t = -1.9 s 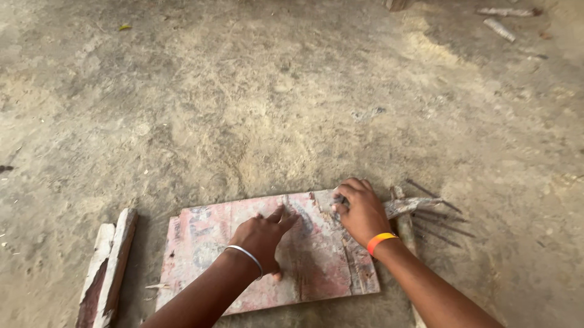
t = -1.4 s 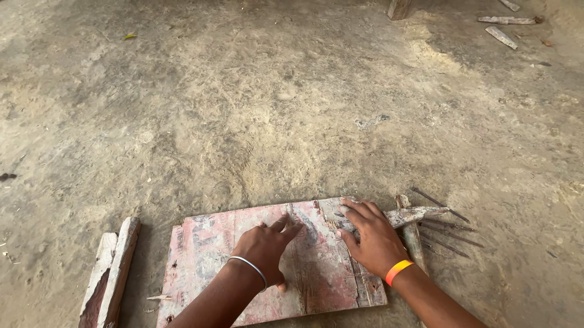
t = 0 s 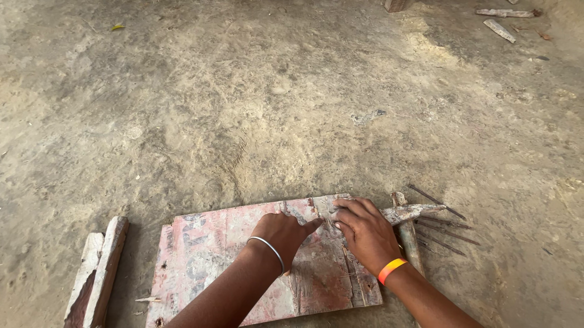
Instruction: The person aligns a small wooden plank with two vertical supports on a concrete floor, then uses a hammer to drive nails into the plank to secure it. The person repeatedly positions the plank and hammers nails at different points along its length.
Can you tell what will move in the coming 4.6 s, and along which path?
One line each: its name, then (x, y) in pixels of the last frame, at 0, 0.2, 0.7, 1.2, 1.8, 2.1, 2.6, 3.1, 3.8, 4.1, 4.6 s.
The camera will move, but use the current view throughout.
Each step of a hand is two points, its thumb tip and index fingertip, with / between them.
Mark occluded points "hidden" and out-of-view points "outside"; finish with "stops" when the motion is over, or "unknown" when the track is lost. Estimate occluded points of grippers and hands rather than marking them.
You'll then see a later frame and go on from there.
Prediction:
hammer with wooden handle: (404, 225) (404, 225) (404, 225) (404, 225) (404, 225) (404, 225) (404, 225) (404, 225) (386, 214) (324, 216) (321, 225)
left hand: (286, 268)/(319, 218) (286, 269)/(320, 218) (288, 271)/(318, 219) (288, 272)/(318, 220) (289, 279)/(324, 224) (287, 277)/(310, 209) (291, 273)/(315, 204) (289, 245)/(320, 208) (292, 297)/(302, 220) (282, 311)/(303, 219) (287, 313)/(298, 222)
right hand: (340, 225)/(338, 218) (342, 223)/(336, 219) (357, 217)/(348, 211) (356, 224)/(347, 217) (349, 224)/(338, 220) (349, 226)/(336, 222) (327, 223)/(337, 208) (368, 204)/(370, 182) (374, 211)/(393, 180) (328, 203)/(322, 196) (322, 218)/(320, 220)

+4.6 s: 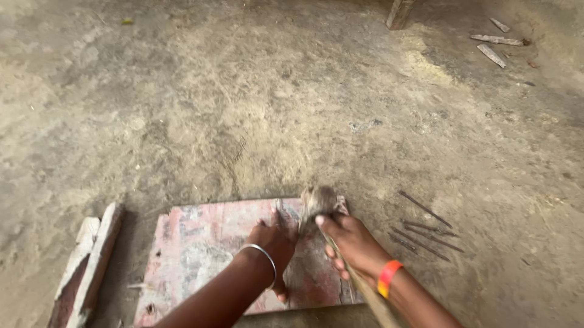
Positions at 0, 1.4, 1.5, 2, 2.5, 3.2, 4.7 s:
hammer with wooden handle: (323, 217) (333, 218) (335, 224) (328, 231) (317, 240) (334, 263) (364, 243)
left hand: (282, 306)/(297, 220) (284, 306)/(300, 218) (281, 307)/(301, 218) (303, 216)/(300, 203) (303, 210)/(297, 231) (321, 209)/(336, 205) (349, 238)/(360, 203)
right hand: (321, 216)/(318, 219) (336, 229)/(348, 221) (338, 236)/(350, 231) (318, 252)/(324, 247) (303, 257)/(306, 251) (309, 235)/(309, 220) (342, 235)/(386, 190)

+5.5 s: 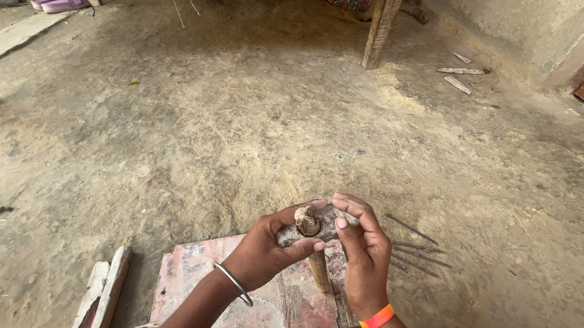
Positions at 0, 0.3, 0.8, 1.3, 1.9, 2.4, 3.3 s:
hammer with wooden handle: (313, 242) (306, 243) (283, 235) (263, 238) (271, 236) (274, 238) (277, 244)
left hand: (321, 248)/(326, 210) (314, 248)/(319, 208) (292, 241)/(283, 207) (269, 246)/(268, 205) (260, 204)/(279, 203) (277, 201)/(284, 222) (275, 204)/(280, 228)
right hand: (341, 219)/(336, 204) (334, 221)/(330, 202) (301, 212)/(299, 190) (281, 216)/(276, 198) (291, 215)/(288, 196) (289, 215)/(288, 194) (279, 203)/(294, 194)

